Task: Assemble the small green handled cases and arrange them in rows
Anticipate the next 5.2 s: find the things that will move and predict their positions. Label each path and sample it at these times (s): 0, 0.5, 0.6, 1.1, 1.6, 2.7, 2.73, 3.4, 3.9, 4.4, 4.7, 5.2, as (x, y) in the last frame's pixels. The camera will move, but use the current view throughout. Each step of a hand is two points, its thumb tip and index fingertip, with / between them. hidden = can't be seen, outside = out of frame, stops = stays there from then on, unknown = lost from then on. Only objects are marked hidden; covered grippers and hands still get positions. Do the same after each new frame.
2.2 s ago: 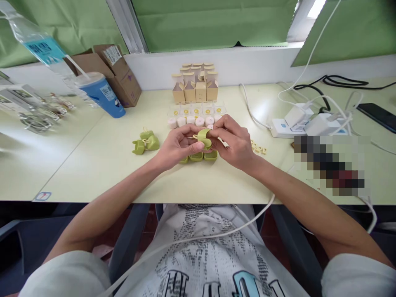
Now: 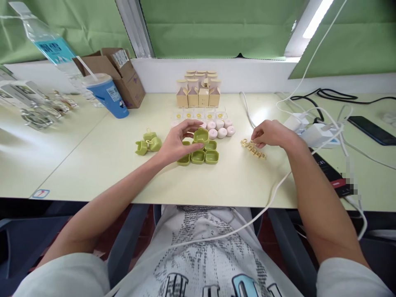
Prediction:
small green case: (201, 136) (209, 141) (216, 135) (226, 147) stops
small green case: (142, 148) (142, 148) (142, 148) (142, 148) hidden (211, 135) (213, 135) (214, 141) (213, 141) (196, 125) (201, 131) (206, 134)
small yellow handle: hidden hidden hidden hidden hidden hidden hidden (204, 141) (228, 126) (246, 114) (260, 134) (261, 146)
left hand: (206, 147)/(203, 126) (215, 156)/(205, 125) (211, 151)/(204, 127) (196, 141)/(197, 144) (174, 129)/(171, 127) (218, 123)/(219, 128) (221, 129)/(222, 127) (219, 152)/(216, 135) (218, 151)/(213, 141) (204, 123)/(197, 122) (209, 131)/(201, 128) (211, 139)/(204, 126)
right hand: (258, 142)/(254, 143) (209, 149)/(210, 149) (216, 144)/(219, 146) (221, 150)/(227, 147) (223, 138)/(225, 143) (205, 145)/(209, 133) (207, 142)/(211, 132) (209, 137)/(207, 125) (210, 140)/(208, 136) (245, 114)/(249, 117) (259, 133)/(265, 133) (242, 129)/(248, 129)

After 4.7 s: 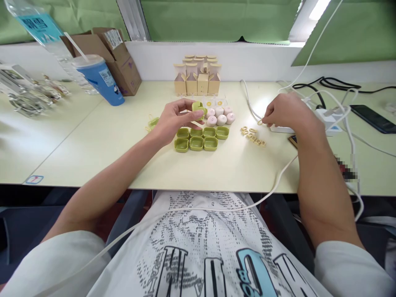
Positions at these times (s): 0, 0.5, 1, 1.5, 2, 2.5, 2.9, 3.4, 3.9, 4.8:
small green case: (199, 110) (204, 113) (225, 118) (224, 143) stops
small green case: (153, 122) (153, 122) (153, 122) (156, 119) (158, 117) (208, 123) (209, 127) (209, 125) (198, 112) (184, 122)
small yellow handle: (260, 122) (261, 132) hidden hidden hidden hidden hidden hidden hidden hidden
small yellow handle: hidden hidden hidden hidden hidden hidden hidden (216, 120) (247, 107) (255, 123)
left hand: (207, 113)/(199, 111) (210, 121)/(203, 109) (214, 123)/(211, 112) (174, 104)/(179, 104) (165, 120)/(158, 114) (216, 144)/(208, 117) (217, 140)/(212, 120) (213, 134)/(213, 118) (204, 117)/(199, 105) (189, 126)/(183, 120)
right hand: (259, 122)/(266, 122) (243, 115)/(249, 115) (224, 121)/(231, 117) (226, 144)/(232, 139) (221, 118)/(230, 123) (205, 124)/(207, 126) (209, 121)/(207, 126) (209, 121)/(207, 123) (241, 103)/(246, 106) (255, 121)/(250, 123)

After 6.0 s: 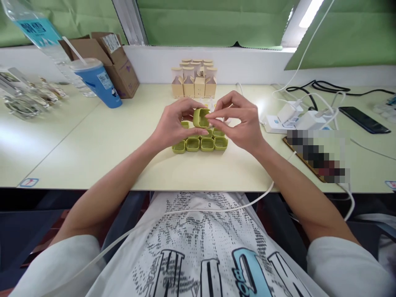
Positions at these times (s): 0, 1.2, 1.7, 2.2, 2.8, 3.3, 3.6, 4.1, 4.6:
small green case: (202, 118) (199, 118) (196, 123) (193, 122) (194, 125) (193, 126) stops
small yellow handle: (205, 118) (245, 114) (245, 125) (244, 124) hidden hidden hidden hidden hidden
left hand: (210, 135)/(206, 111) (200, 125)/(203, 112) (198, 125)/(195, 127) (202, 123)/(195, 126) (203, 126)/(197, 131) (197, 132)/(201, 127) (194, 134)/(200, 125) (195, 131)/(195, 129) (195, 140)/(196, 135)
right hand: (206, 118)/(206, 116) (244, 115)/(243, 114) (244, 120)/(241, 122) (243, 122)/(240, 123) (240, 124)/(237, 123) (223, 124)/(222, 125) (219, 139)/(217, 134) (218, 139)/(209, 136) (216, 139)/(207, 139)

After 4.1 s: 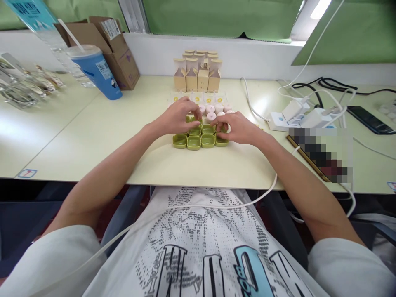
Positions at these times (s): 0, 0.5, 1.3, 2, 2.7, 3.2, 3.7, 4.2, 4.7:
left hand: (197, 126)/(198, 123) (197, 135)/(199, 130) (184, 139)/(193, 116) (174, 92)/(175, 94) (169, 101)/(169, 93) (167, 99)/(167, 93) (176, 83)/(171, 106) (177, 87)/(173, 107) (169, 85)/(167, 104)
right hand: (221, 134)/(211, 131) (218, 135)/(210, 134) (220, 126)/(212, 124) (219, 110)/(218, 116) (229, 109)/(227, 109) (227, 106)/(229, 106) (234, 97)/(246, 109) (234, 102)/(246, 110) (230, 116)/(228, 113)

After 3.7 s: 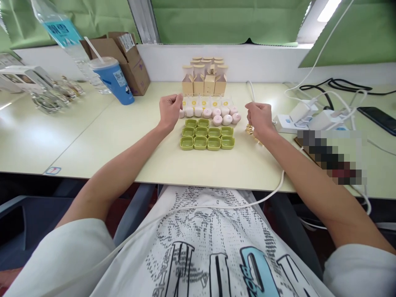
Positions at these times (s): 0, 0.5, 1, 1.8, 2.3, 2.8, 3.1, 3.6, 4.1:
small green case: (191, 124) (191, 124) (191, 124) (191, 124) (191, 124) (190, 122) (189, 108) (189, 102) (205, 109)
small yellow handle: hidden hidden hidden hidden hidden (252, 126) (252, 125) (265, 99) (237, 101)
left hand: (185, 89)/(179, 110) (186, 92)/(181, 111) (178, 91)/(176, 108) (189, 102)/(187, 111) (190, 118)/(191, 119) (186, 121)/(190, 119) (189, 110)/(193, 103) (192, 111)/(200, 99) (210, 117)/(213, 109)
right hand: (240, 100)/(252, 112) (240, 106)/(252, 112) (236, 119)/(234, 116) (235, 121)/(236, 114) (252, 123)/(252, 123) (253, 125)/(251, 125) (253, 125)/(253, 125) (260, 96)/(256, 99) (233, 97)/(234, 97)

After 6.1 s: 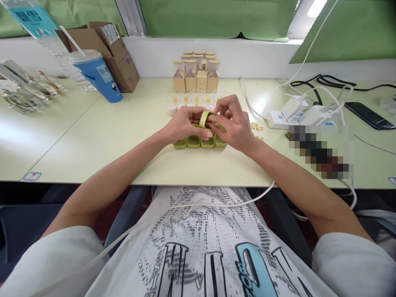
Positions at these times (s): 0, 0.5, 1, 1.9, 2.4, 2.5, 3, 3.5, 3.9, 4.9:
small green case: (206, 119) (208, 116) (210, 114) (214, 116) (214, 116) (212, 118) (175, 105) (180, 117) (180, 121) hidden
small yellow handle: (210, 115) (210, 115) (210, 114) (206, 117) (215, 111) (216, 110) (224, 105) (238, 95) (252, 119) hidden
left hand: (216, 141)/(213, 122) (215, 133)/(212, 121) (215, 128)/(213, 114) (214, 113)/(210, 113) (216, 129)/(220, 105) (218, 131)/(220, 113) (188, 115)/(179, 100) (190, 115)/(177, 120) (192, 114)/(189, 116) (184, 119)/(196, 121)
right hand: (206, 121)/(202, 119) (204, 117)/(205, 105) (206, 119)/(211, 108) (208, 111)/(214, 111) (207, 112)/(217, 110) (205, 114)/(217, 110) (217, 97)/(225, 100) (233, 88)/(237, 93) (256, 120)/(249, 118) (250, 99)/(244, 97)

